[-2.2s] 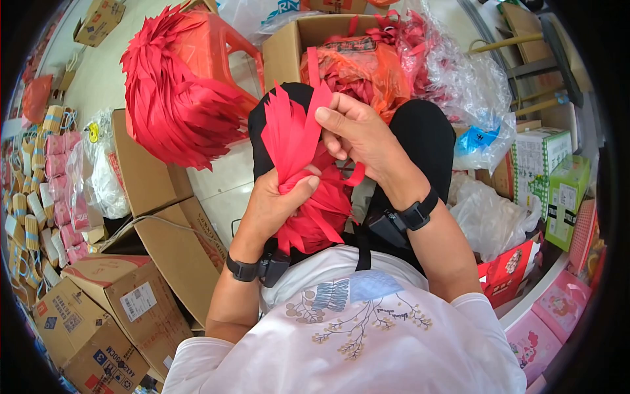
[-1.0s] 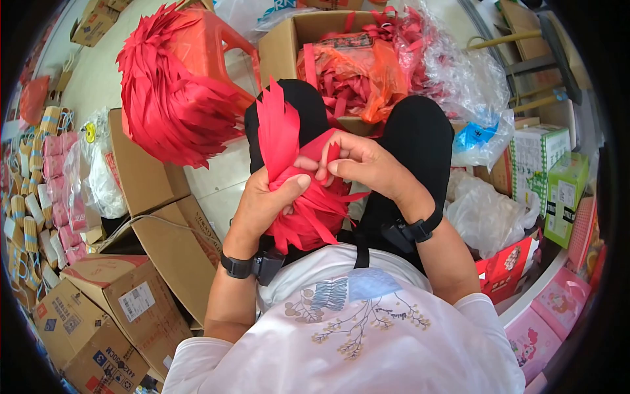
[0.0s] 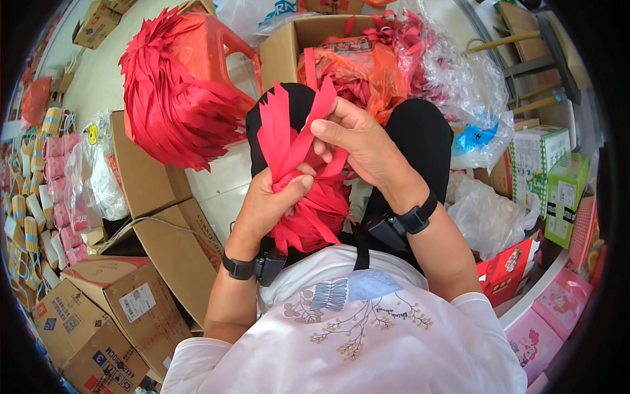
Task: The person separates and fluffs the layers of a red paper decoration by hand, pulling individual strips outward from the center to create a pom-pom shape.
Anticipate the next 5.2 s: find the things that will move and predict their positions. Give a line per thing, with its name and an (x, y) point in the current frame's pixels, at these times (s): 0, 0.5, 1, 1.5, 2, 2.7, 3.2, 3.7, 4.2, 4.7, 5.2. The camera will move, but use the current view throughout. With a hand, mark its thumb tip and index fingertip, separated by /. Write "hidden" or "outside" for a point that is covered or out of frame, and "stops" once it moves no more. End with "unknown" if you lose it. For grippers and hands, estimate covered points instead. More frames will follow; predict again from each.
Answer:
left hand: (307, 180)/(310, 173) (305, 178)/(308, 173) (305, 179)/(309, 174) (305, 179)/(309, 174) (304, 178)/(308, 173) (305, 177)/(309, 172) (306, 173)/(310, 168) (294, 178)/(302, 173) stops
right hand: (316, 122)/(307, 117) (325, 128)/(318, 129) (327, 128)/(314, 129) (329, 129)/(317, 130) (330, 132)/(317, 133) (333, 134)/(323, 135) (340, 139)/(331, 136) (330, 176)/(324, 177) (299, 131)/(300, 144) (320, 176)/(316, 172) (330, 143)/(312, 142)

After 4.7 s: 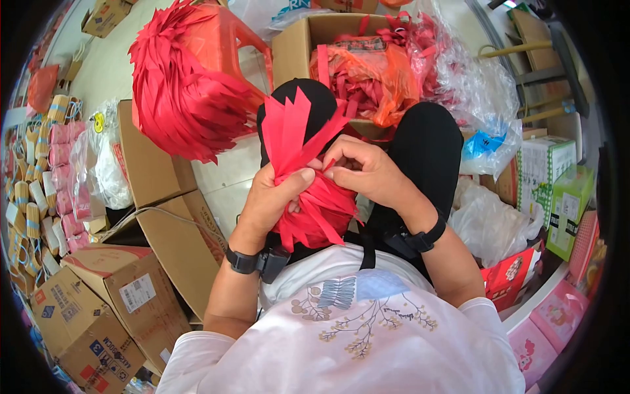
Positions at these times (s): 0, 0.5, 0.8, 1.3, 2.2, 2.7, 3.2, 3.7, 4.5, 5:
right hand: (331, 174)/(327, 170) (344, 142)/(326, 140) (353, 121)/(331, 132) (335, 161)/(320, 166) (330, 139)/(334, 134) (332, 133)/(320, 133) (315, 129)/(317, 133) (313, 129)/(311, 112) (325, 128)/(316, 116) (336, 111)/(324, 120)

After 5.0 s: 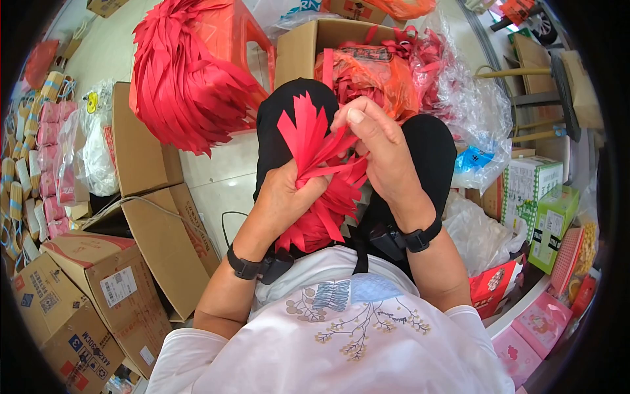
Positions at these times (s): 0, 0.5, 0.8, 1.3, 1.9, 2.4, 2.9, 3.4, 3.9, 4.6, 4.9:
bundle of red paper strips: (312, 175) (311, 175) (311, 175) (312, 176) (310, 176) (310, 176) (310, 195) (325, 251) (348, 271) (330, 276) (325, 275)
left hand: (323, 176)/(328, 160) (326, 177)/(330, 155) (325, 176)/(328, 157) (323, 181)/(328, 164) (329, 178)/(326, 159) (324, 176)/(327, 162) (325, 182)/(331, 184) (338, 235)/(345, 231) (361, 262)/(361, 249) (341, 261)/(347, 243) (339, 263)/(340, 251)
right hand: (355, 113)/(340, 120) (353, 107)/(330, 114) (353, 107)/(329, 118) (360, 109)/(341, 133) (343, 102)/(321, 113) (357, 102)/(332, 135) (379, 118)/(335, 154) (429, 183)/(347, 199) (456, 220)/(388, 226) (444, 233)/(364, 240) (437, 226)/(364, 237)

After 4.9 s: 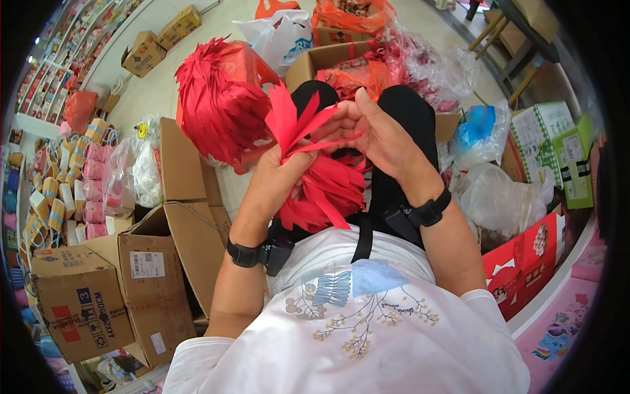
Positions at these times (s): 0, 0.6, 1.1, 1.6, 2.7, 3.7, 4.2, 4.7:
bundle of red paper strips: (303, 162) (303, 165) (301, 158) (310, 142) (375, 122) (398, 129) (395, 128) (387, 109)
left hand: (313, 150)/(317, 151) (311, 158)/(314, 156) (301, 150)/(306, 149) (304, 108)/(309, 138) (380, 133)/(353, 95) (391, 152)/(383, 103) (384, 100)/(372, 103) (356, 78)/(362, 86)
right hand: (364, 88)/(320, 118) (365, 86)/(319, 112) (390, 78)/(354, 87) (324, 172)/(310, 172) (375, 127)/(358, 137) (388, 124)/(360, 119) (381, 134)/(368, 140) (374, 115)/(368, 123)

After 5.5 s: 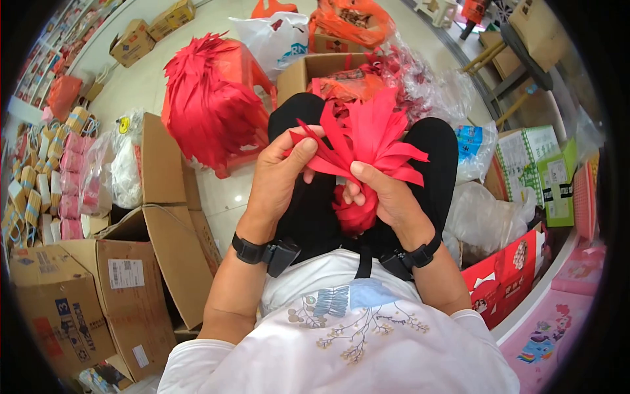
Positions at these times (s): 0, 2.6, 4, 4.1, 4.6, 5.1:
bundle of red paper strips: (361, 161) (372, 169) stops
left hand: (313, 141)/(319, 136) (322, 147)/(323, 122) (328, 141)/(324, 111) (328, 141)/(324, 110) (329, 143)/(328, 110) (324, 144)/(331, 124)

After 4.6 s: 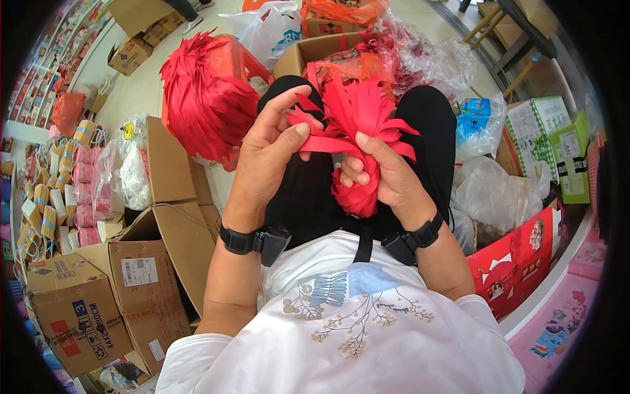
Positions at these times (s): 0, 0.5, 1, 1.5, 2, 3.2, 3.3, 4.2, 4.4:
left hand: (306, 124)/(305, 90) (301, 126)/(308, 105) (299, 112)/(306, 112) (317, 119)/(315, 113) (309, 120)/(311, 117) (314, 114)/(322, 109) (314, 114)/(324, 116) (334, 113)/(330, 116) (327, 116)/(326, 120)
right hand: (362, 134)/(348, 143) (362, 136)/(351, 145) (359, 139)/(352, 152) (356, 142)/(345, 152) (359, 143)/(350, 155) (354, 147)/(350, 164) (354, 147)/(350, 165) (340, 158)/(344, 172) (344, 156)/(348, 171)

